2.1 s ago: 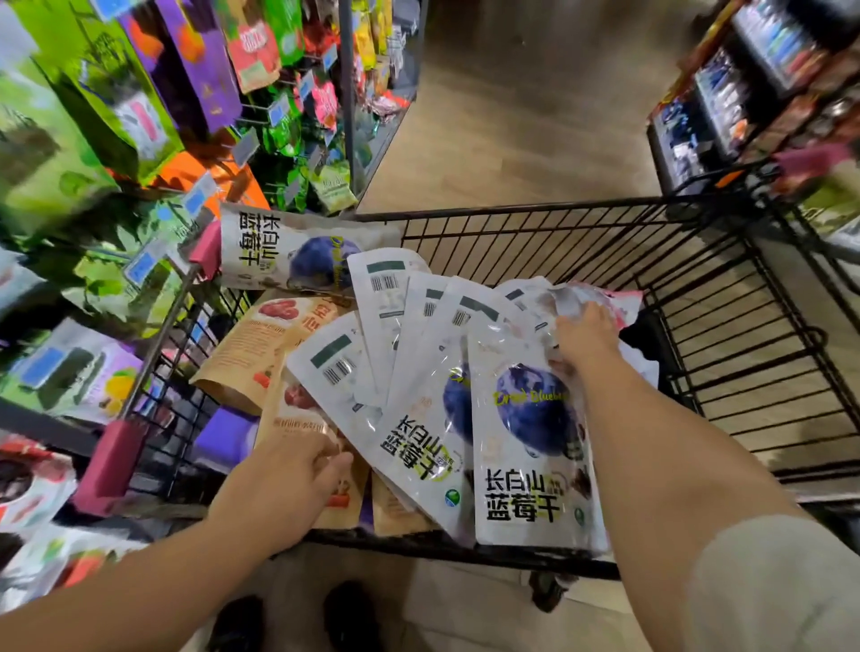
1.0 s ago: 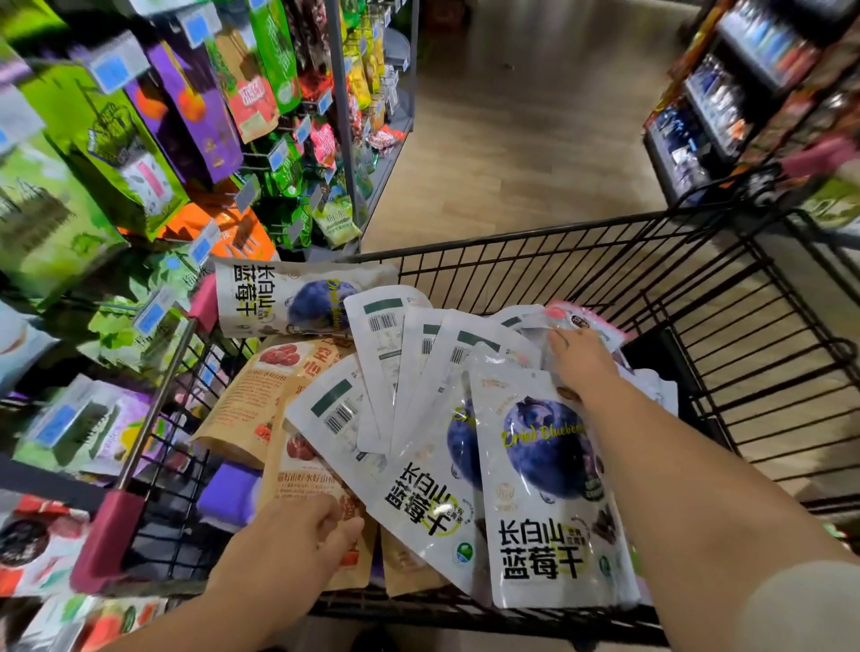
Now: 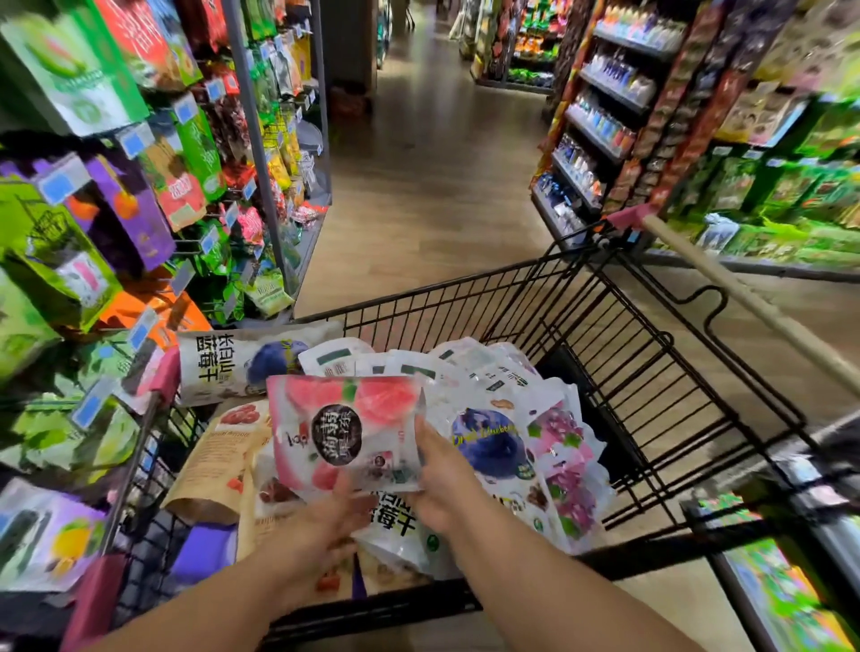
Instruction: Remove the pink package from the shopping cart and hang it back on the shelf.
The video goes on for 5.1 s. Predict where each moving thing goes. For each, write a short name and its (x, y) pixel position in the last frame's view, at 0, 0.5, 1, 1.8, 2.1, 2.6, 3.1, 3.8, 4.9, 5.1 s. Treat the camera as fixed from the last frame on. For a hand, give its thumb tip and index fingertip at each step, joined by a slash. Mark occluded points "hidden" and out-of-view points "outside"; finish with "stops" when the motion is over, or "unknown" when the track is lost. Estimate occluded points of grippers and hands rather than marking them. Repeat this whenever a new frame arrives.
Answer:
pink peach jelly pouch: (345, 433) (331, 443) (346, 490) (353, 497) (356, 505) (343, 519) (338, 535) (317, 542) outside hidden
pink-purple grape jelly pouch: (558, 430) (558, 430) (559, 427) (561, 428) (575, 427) (478, 453) (453, 514) (442, 518) outside outside
left hand: (348, 467)/(372, 485) (357, 464)/(357, 449) (361, 505)/(355, 494) (365, 514)/(359, 501) (378, 520)/(361, 514) (369, 532)/(351, 523) (359, 545)/(353, 528) (351, 551)/(338, 544) outside outside
right hand: (410, 416)/(381, 431) (468, 410)/(434, 435) (564, 445)/(565, 450) (579, 435)/(583, 440) (588, 387)/(576, 407) (458, 396)/(448, 413) (447, 507)/(450, 446) (453, 478)/(488, 469) outside/(34, 502) outside

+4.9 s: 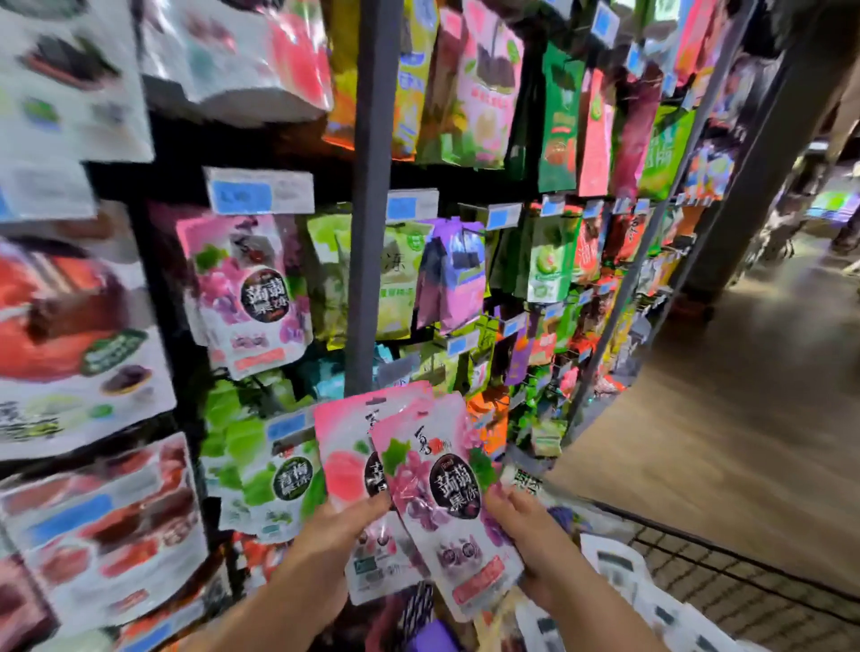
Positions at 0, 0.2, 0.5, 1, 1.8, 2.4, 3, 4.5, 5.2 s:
pink peach jelly pouch: (357, 481) (286, 475) (229, 454) (133, 440) (124, 424) (159, 403) (231, 349) outside (256, 5)
pink-purple grape jelly pouch: (446, 500) (367, 486) (326, 406) (277, 314) (259, 295) (251, 295) (208, 213) stops
left hand: (393, 491)/(370, 479) (329, 466)/(327, 473) (235, 454)/(239, 451) (127, 450)/(146, 444) (128, 438)/(120, 423) (145, 414)/(150, 403) (215, 357)/(227, 358) outside outside
right hand: (472, 495)/(490, 517) (395, 495)/(399, 475) (363, 396)/(367, 414) (321, 313)/(324, 331) (297, 298)/(299, 304) (293, 302)/(294, 315) (271, 297)/(258, 313) outside outside

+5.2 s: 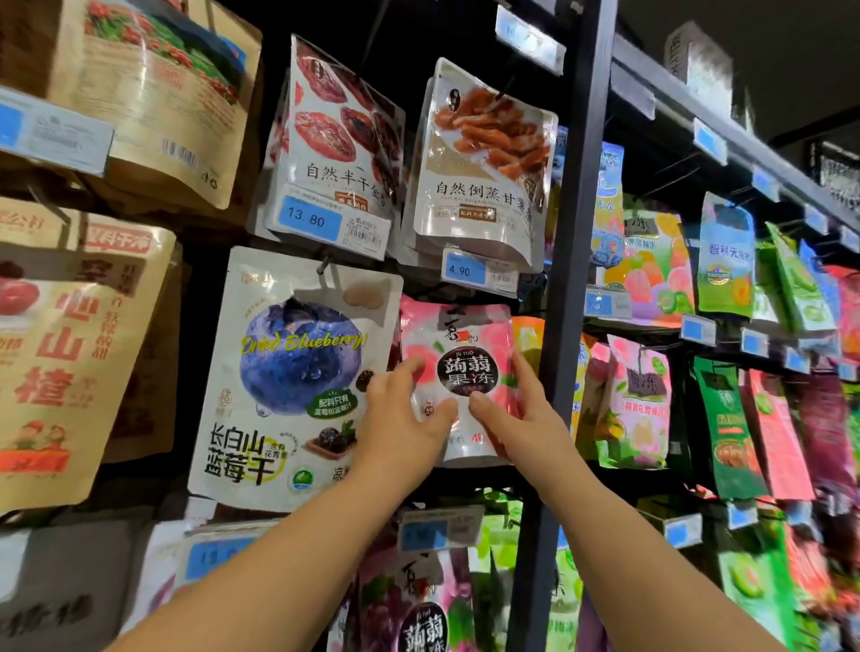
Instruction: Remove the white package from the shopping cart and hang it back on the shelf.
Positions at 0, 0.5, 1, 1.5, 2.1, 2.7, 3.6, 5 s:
left hand: (451, 398)/(424, 353) (471, 490)/(439, 449) outside unknown
right hand: (472, 393)/(511, 343) (503, 460)/(522, 425) outside unknown

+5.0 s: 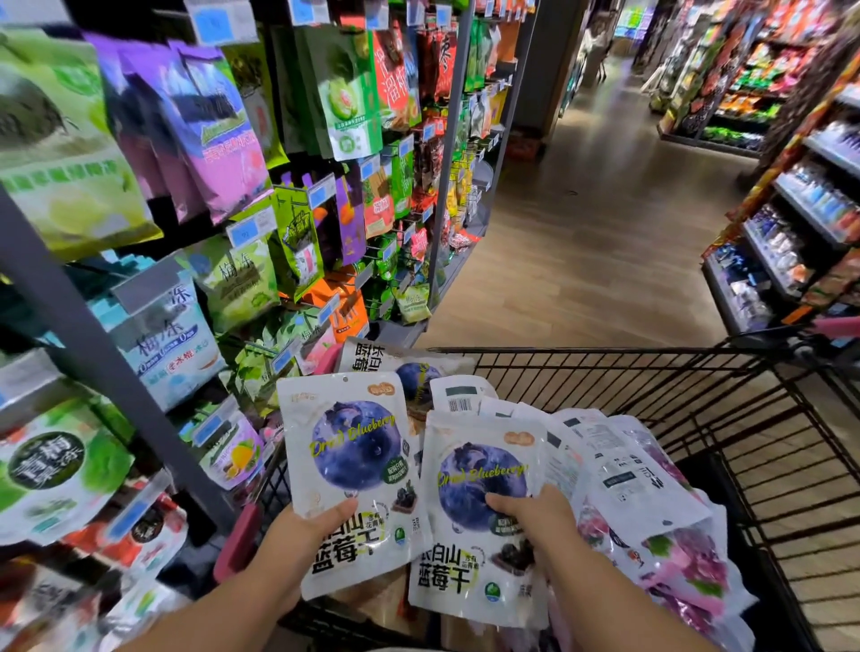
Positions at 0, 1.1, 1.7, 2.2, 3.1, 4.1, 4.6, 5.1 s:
white dried blueberry package: (355, 473) outside hidden hidden hidden hidden hidden hidden
white dried blueberry package: (481, 514) (14, 431) hidden hidden hidden hidden hidden hidden
left hand: (361, 507)/(352, 480) outside unknown
right hand: (485, 502)/(514, 493) (92, 397)/(160, 313) outside unknown

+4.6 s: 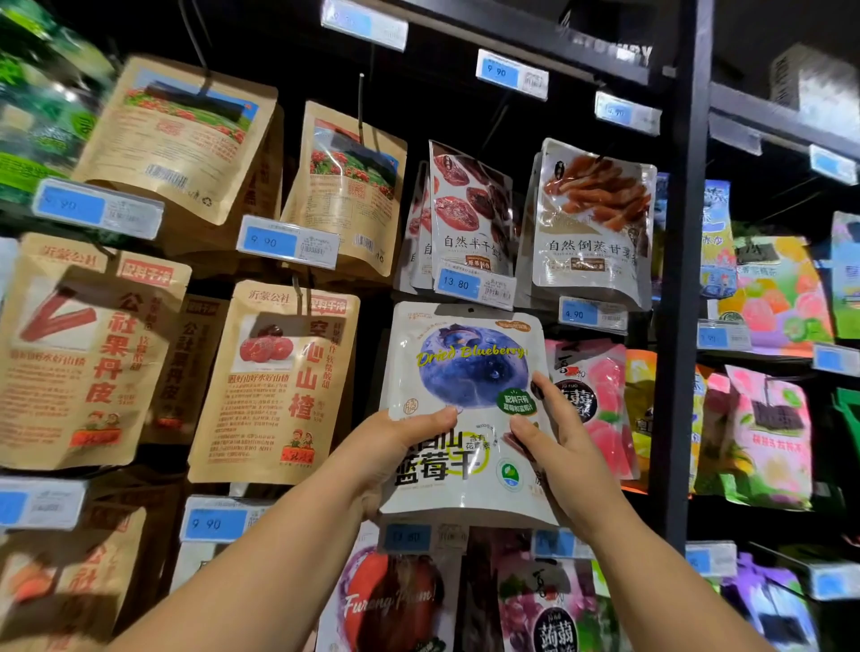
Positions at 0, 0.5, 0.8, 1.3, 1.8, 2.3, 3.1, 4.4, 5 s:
white dried blueberry package: (466, 410) (465, 406) (464, 407) (442, 407) (439, 405) (424, 400) stops
left hand: (458, 424)/(461, 420) (457, 417)/(460, 411) (456, 419)/(460, 414) (426, 414)/(383, 394) (419, 428)/(372, 393) (483, 512)/(469, 480) unknown
right hand: (509, 418)/(528, 372) (507, 413)/(528, 368) (500, 411)/(521, 371) (469, 425)/(490, 385) (446, 443)/(485, 399) (522, 515)/(517, 490) unknown

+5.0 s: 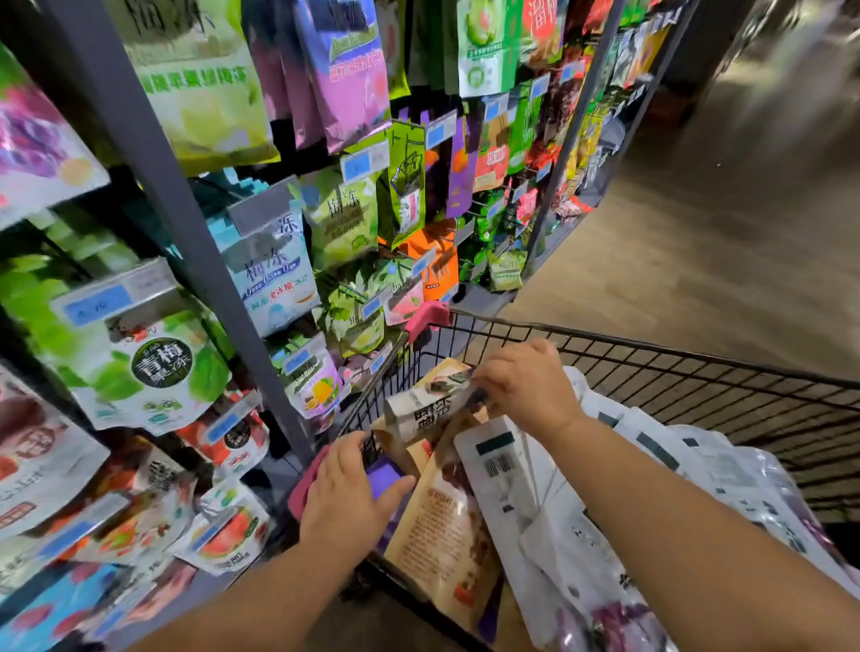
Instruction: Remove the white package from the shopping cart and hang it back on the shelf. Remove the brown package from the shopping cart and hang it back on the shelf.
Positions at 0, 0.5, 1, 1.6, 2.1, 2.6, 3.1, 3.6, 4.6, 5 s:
white dried blueberry package: (441, 401) (426, 432) (355, 290) (74, 64) hidden hidden hidden hidden hidden hidden
left hand: (411, 473)/(365, 432) (405, 450)/(384, 402) (297, 366)/(297, 349) outside/(15, 192) unknown
right hand: (479, 377)/(476, 384) (435, 379)/(444, 385) (415, 301)/(475, 286) (210, 181)/(196, 125) outside unknown

